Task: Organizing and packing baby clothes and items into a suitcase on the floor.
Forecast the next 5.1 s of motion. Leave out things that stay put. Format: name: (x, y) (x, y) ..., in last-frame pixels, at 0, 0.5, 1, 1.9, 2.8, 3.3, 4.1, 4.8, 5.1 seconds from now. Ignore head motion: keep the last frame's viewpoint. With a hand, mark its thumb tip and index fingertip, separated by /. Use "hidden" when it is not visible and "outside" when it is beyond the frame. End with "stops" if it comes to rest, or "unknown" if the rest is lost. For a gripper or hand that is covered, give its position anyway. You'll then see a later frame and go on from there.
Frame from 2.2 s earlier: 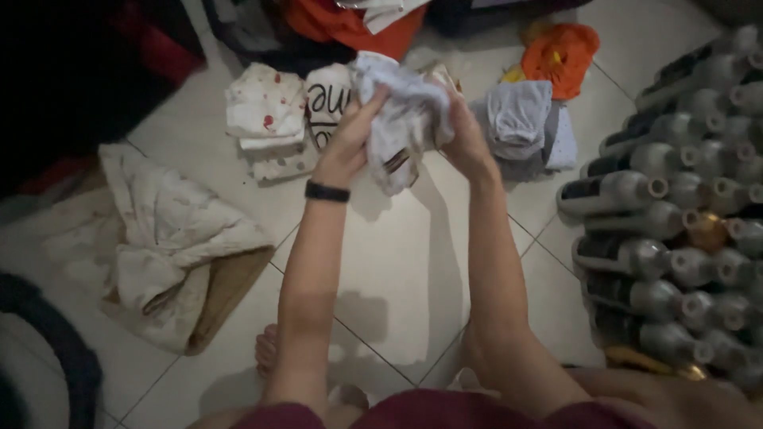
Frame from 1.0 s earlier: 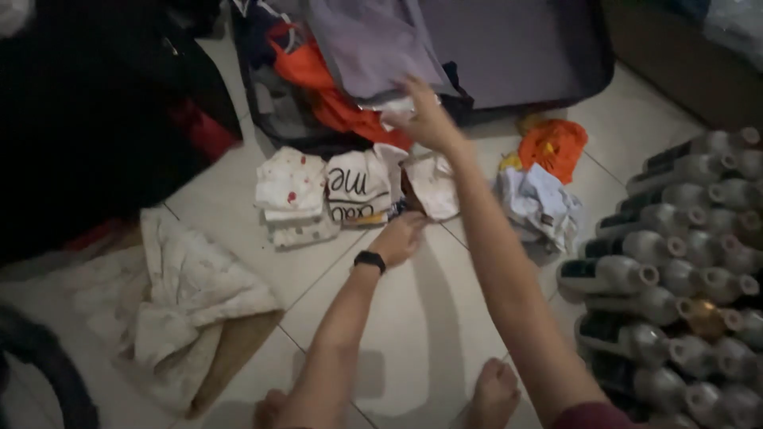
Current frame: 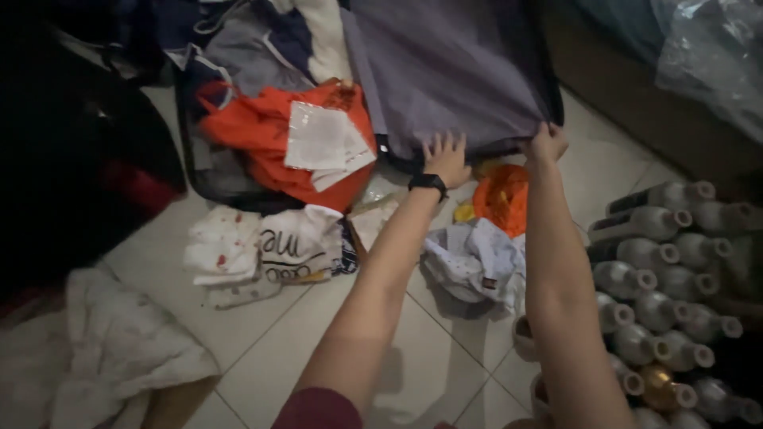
gray-purple suitcase divider flap: (453, 74) (440, 88) (431, 70) stops
white plastic packets: (325, 141) (325, 141) (298, 123) (117, 249) (224, 171) (343, 53) hidden hidden hidden
black trash bag: hidden hidden hidden hidden outside outside (428, 224) (483, 361) outside
left hand: (469, 168)/(461, 131) (419, 145)/(419, 122) (293, 135)/(291, 122) (211, 181)/(216, 170) (228, 149)/(226, 125) (359, 80)/(372, 43) (388, 191)/(407, 161) (365, 175)/(372, 153) (314, 134)/(310, 110)
right hand: (544, 118)/(545, 118) (479, 127)/(484, 110) (374, 117)/(381, 121) (323, 172)/(324, 165) (274, 169)/(313, 116) (353, 86)/(369, 47) (414, 231)/(423, 222) (513, 285)/(523, 297) (436, 208)/(442, 190)

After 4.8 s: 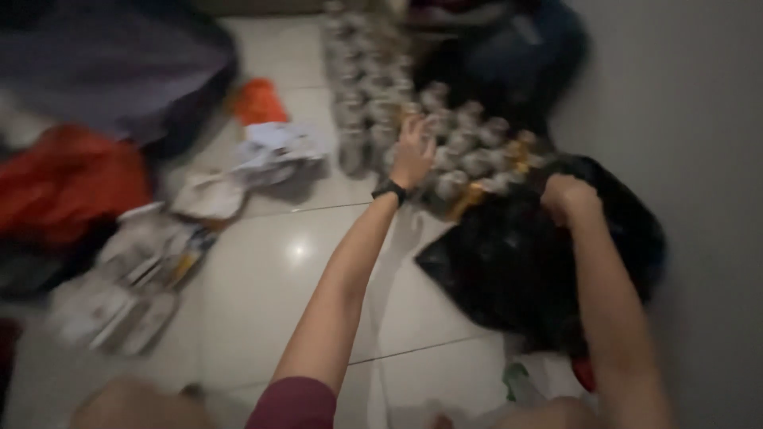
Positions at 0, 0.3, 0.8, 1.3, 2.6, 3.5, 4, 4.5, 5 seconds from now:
orange tote bag: (66, 185) (66, 185) (355, 115) (349, 100) (362, 59) (370, 71) (399, 59) (387, 83) (393, 86)
black trash bag: (542, 256) (671, 337) hidden hidden hidden hidden hidden hidden hidden
small dark box with yellow label: hidden hidden hidden hidden (332, 152) (317, 98) hidden hidden hidden
left hand: (435, 136)/(437, 118) (380, 113)/(374, 94) (359, 151)/(347, 129) (353, 136)/(341, 102) (313, 150)/(311, 132) (353, 105)/(341, 95) (317, 46)/(313, 30) (311, 28)/(301, 65) (316, 22)/(305, 59)
right hand: (550, 200)/(556, 208) (488, 153)/(486, 139) (416, 138)/(418, 131) (361, 124)/(352, 88) (415, 97)/(418, 83) (419, 138)/(420, 125) (395, 97)/(385, 92) (417, 158)/(373, 131) (338, 176)/(334, 167)

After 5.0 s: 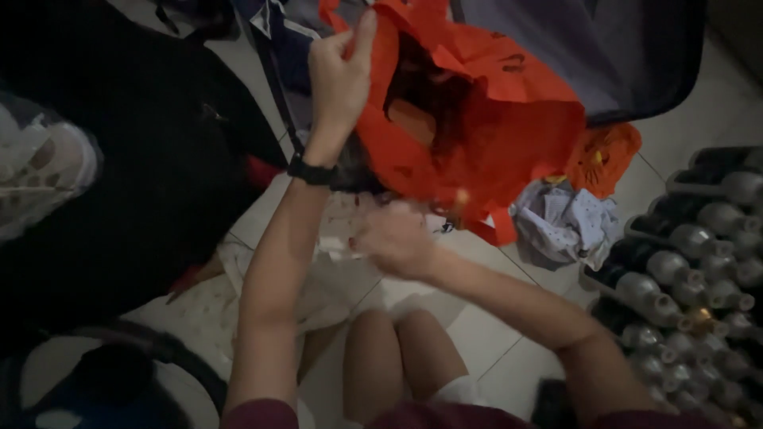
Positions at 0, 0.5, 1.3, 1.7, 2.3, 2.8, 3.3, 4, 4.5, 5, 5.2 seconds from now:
orange tote bag: (465, 117) (457, 121) (402, 101) (388, 77) (256, 45) outside hidden hidden hidden hidden hidden
navy baby wrap with gray lining: (286, 42) (286, 42) (286, 42) (286, 42) (286, 42) (286, 42) (286, 42) (286, 42) (341, 22) outside outside
left hand: (370, 33)/(349, 76) (373, 47)/(353, 95) (362, 21)/(349, 76) (347, 14)/(342, 65) (387, 108)/(394, 64) (353, 48)/outside (363, 82)/(333, 40) (366, 84)/(349, 60) (348, 85)/(338, 57) outside outside
right hand: (370, 234)/(366, 230) (321, 153)/(328, 121) (417, 116)/(409, 95) (452, 155)/(553, 68) (408, 117)/(414, 81) outside outside outside outside outside outside

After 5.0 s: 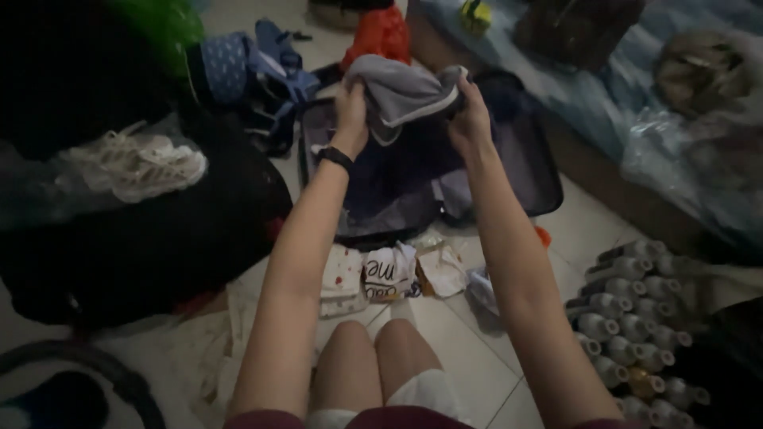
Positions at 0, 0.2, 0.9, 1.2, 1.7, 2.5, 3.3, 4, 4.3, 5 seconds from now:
navy baby wrap with gray lining: (403, 125) (415, 119) (415, 47) (398, 42) (448, 29) (440, 14) (420, 76) (471, 15) (465, 57) (432, 38)
left hand: (358, 77)/(360, 66) (371, 57)/(381, 51) outside outside (312, 71)/(310, 83) outside (348, 33)/(336, 32) (370, 60)/(342, 43) (416, 105)/(424, 103) (413, 43)/(422, 51)
right hand: (465, 74)/(457, 70) (493, 69)/(473, 67) (498, 66)/(507, 76) (480, 8)/(449, 9) outside outside (520, 57)/(508, 57) outside outside (471, 121)/(437, 157)

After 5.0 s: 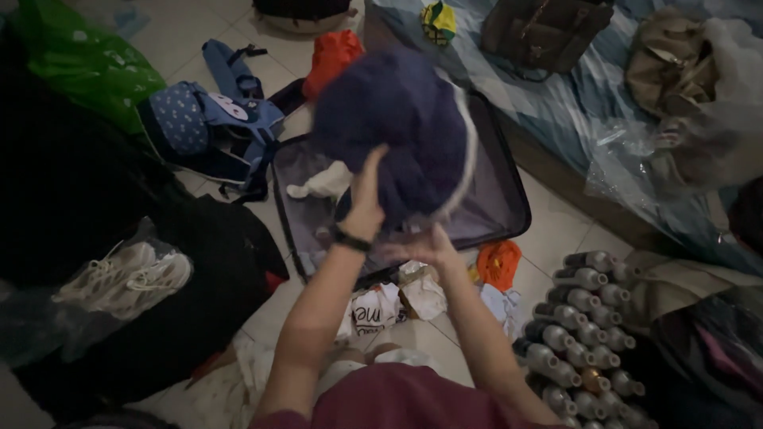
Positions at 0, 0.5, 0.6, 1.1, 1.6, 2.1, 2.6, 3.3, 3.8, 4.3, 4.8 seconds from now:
navy baby wrap with gray lining: (393, 137) (423, 251) (416, 259) (339, 280) (270, 397) (255, 425) (228, 424) stops
cream fleece baby wrap: (325, 182) (325, 182) (325, 182) (325, 182) (325, 182) (325, 182) (349, 166) (353, 179) (356, 209) (393, 269) (365, 274)
left hand: (375, 155)/(385, 148) (364, 236)/(363, 228) (358, 243)/(358, 238) (299, 293)/(317, 287) (230, 383)/(251, 374) (277, 383)/(243, 380) (269, 368)/(246, 365) (332, 230)/(314, 211) (370, 225)/(327, 210) (344, 222)/(355, 212) (320, 276)/(329, 262)
right hand: (441, 202)/(412, 223) (460, 158)/(400, 175) (461, 162)/(404, 175) (344, 304)/(317, 291) (276, 371)/(268, 354) (302, 304)/(296, 301) (367, 204)/(366, 170) (388, 201)/(389, 193) (408, 179)/(387, 164) (430, 237)/(416, 223) (443, 275)/(434, 262)

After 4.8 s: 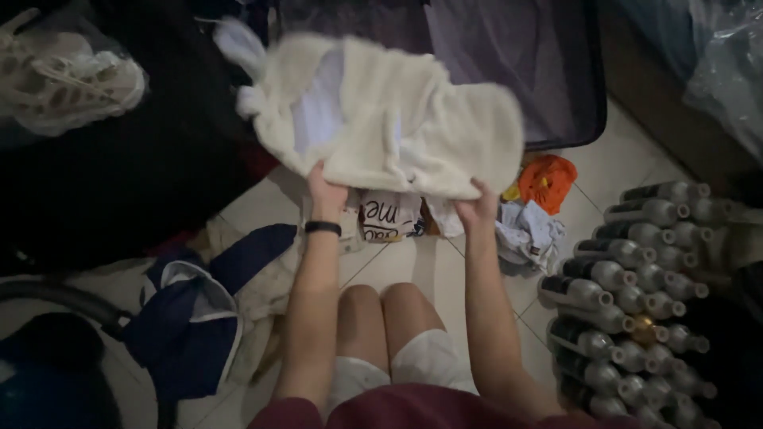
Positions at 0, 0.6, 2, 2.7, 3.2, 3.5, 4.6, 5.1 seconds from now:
cream fleece baby wrap: (387, 119) (388, 128) (409, 145) (393, 145) (155, 335) (190, 324) (182, 314) (182, 314)
small gray cloth: (322, 139) (322, 139) (322, 139) (322, 139) (322, 139) (322, 139) (304, 116) (371, 140)
small white patterned cloth: hidden (384, 86) (384, 86) (384, 86) (384, 86) (384, 86) (385, 84) (444, 147)
left hand: (321, 156)/(334, 143) (332, 110)/(314, 102) (357, 142)/(364, 128) (340, 145)/(315, 147) (105, 337)/(91, 316) (223, 321)/(167, 314) (297, 126)/(283, 124) (358, 135)/(356, 125)
right hand: (478, 173)/(467, 157) (489, 154)/(474, 151) (473, 158)/(464, 158) (433, 174)/(425, 159) (226, 293)/(214, 269) (263, 293)/(262, 272) (385, 114)/(393, 83) (457, 147)/(454, 138)

